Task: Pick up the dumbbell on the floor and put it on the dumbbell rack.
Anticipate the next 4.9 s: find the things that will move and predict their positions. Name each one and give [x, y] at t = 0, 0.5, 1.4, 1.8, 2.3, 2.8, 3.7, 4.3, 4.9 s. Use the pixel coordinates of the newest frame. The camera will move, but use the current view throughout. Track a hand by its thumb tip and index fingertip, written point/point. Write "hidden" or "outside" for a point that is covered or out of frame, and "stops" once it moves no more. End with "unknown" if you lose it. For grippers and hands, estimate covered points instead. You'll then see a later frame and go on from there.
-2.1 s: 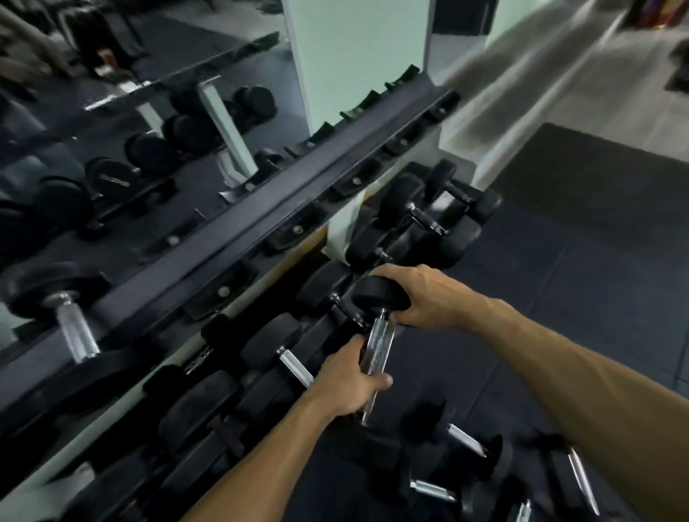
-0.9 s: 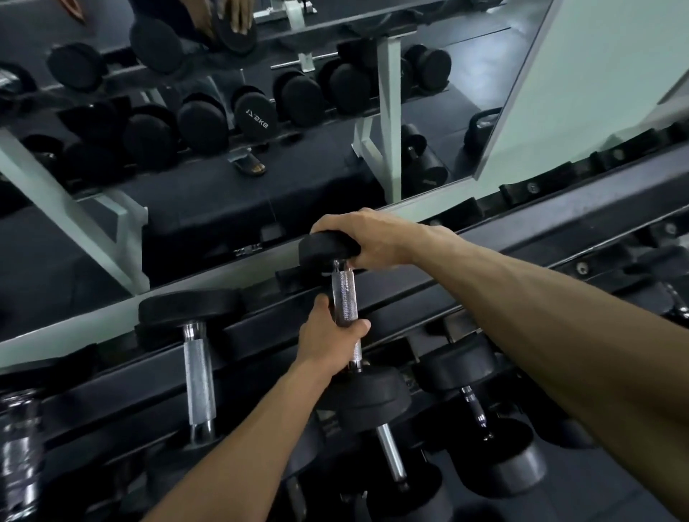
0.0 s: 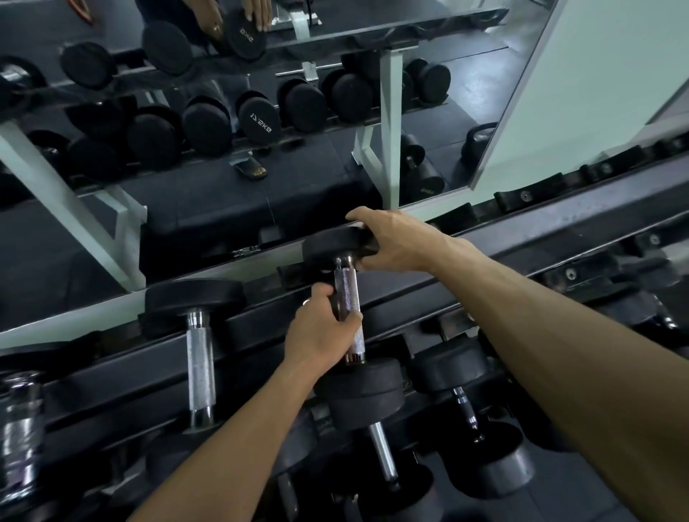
black dumbbell with chrome handle: outside outside outside outside outside outside outside outside [568, 348]
left hand: [357, 308]/[333, 287] [471, 384]/[441, 338] outside outside outside outside outside outside [588, 341]/[557, 328]
right hand: [357, 261]/[350, 213] [489, 337]/[485, 275] outside outside outside outside outside outside [607, 289]/[575, 242]

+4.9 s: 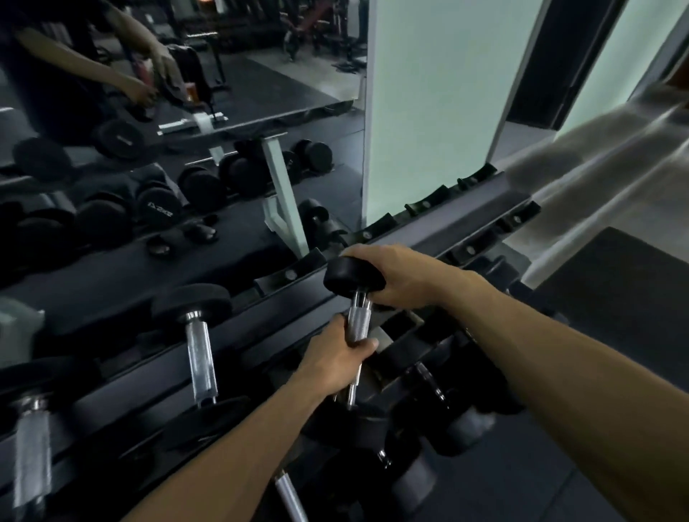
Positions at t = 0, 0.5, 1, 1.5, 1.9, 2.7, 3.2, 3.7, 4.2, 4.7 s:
black dumbbell with chrome handle: [355, 344] [317, 287] stops
left hand: [375, 336]/[359, 332] [331, 276]/[318, 280] [327, 280]/[315, 285] [323, 285]/[308, 281] [327, 284]/[315, 268] outside/[507, 494] outside outside outside outside
right hand: [367, 292]/[338, 263] [308, 246]/[282, 231] [308, 251]/[284, 244] [309, 253]/[294, 230] [331, 242]/[319, 215] [556, 502]/[557, 444] outside outside outside outside

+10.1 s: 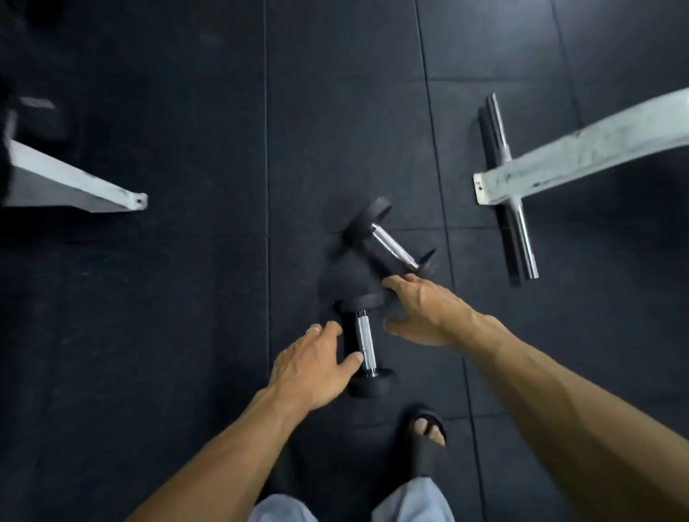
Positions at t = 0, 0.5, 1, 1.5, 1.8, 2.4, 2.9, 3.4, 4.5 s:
small black 5 kg dumbbell: [366, 342] [366, 339] [362, 340] [305, 313] [7, 163] hidden hidden hidden hidden
left hand: [364, 347]/[342, 324] [378, 349]/[360, 335] [371, 363]/[360, 335] [320, 348]/[305, 312] [120, 277]/[68, 176] unknown
right hand: [384, 320]/[386, 286] [357, 317]/[354, 293] [361, 311]/[360, 298] [313, 256]/[319, 241] outside unknown

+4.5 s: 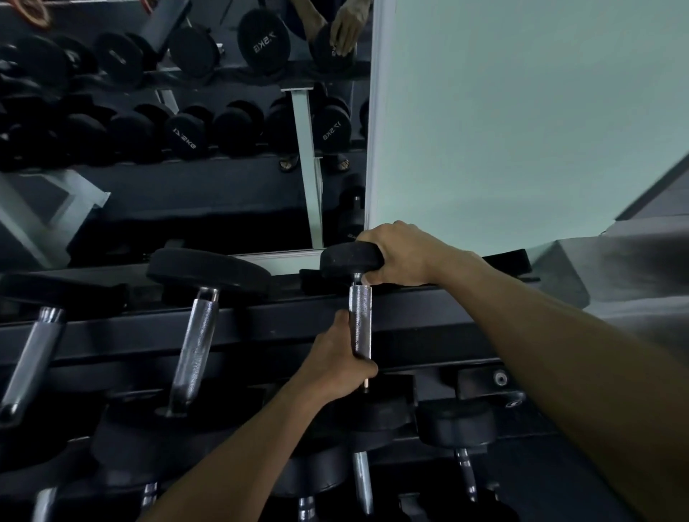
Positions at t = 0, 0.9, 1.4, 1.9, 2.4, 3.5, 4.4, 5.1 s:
left hand: [374, 366]/[365, 326] [403, 368]/[381, 317] outside/[405, 516] outside outside outside outside outside
right hand: [364, 280]/[361, 263] [404, 291]/[408, 236] outside/[492, 461] outside outside outside outside outside

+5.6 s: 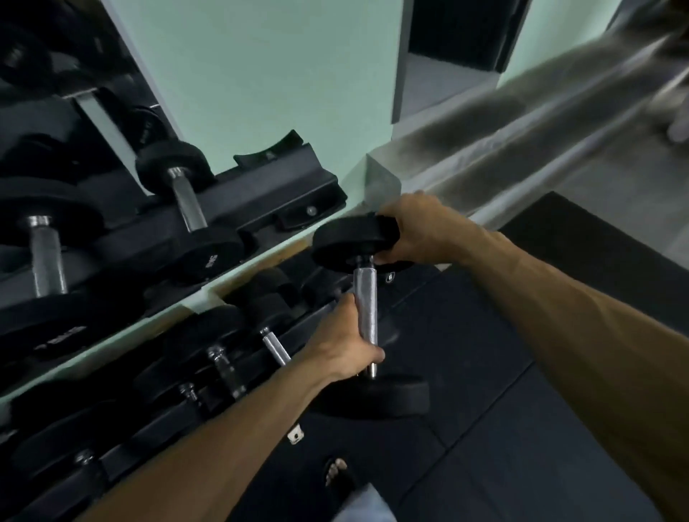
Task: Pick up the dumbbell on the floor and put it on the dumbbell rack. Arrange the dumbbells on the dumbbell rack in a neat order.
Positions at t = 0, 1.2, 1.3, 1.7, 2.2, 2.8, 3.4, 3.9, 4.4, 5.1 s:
small black 5 kg dumbbell: [188, 205] [188, 205] [188, 205] [188, 205] [188, 205] [188, 205] [187, 208] [185, 209] [178, 206] [165, 209]
large black dumbbell with chrome handle: [367, 315] [290, 163] [290, 163] [289, 156] stops
left hand: [385, 353]/[364, 307] [314, 173]/[286, 157] [314, 170]/[289, 157] [321, 188]/[304, 183] [313, 197]/[302, 186] [225, 195]/[207, 188] [208, 259]/[191, 235] [212, 258]/[194, 238] [207, 258]/[175, 234] [64, 329]/[29, 287]
right hand: [375, 258]/[380, 238] [279, 121]/[276, 109] [278, 122]/[275, 110] [275, 120]/[275, 106] [274, 120]/[275, 105] [204, 151]/[186, 119] [185, 172]/[174, 153] [174, 174]/[158, 156] [158, 173]/[141, 147] [63, 223]/[44, 180]

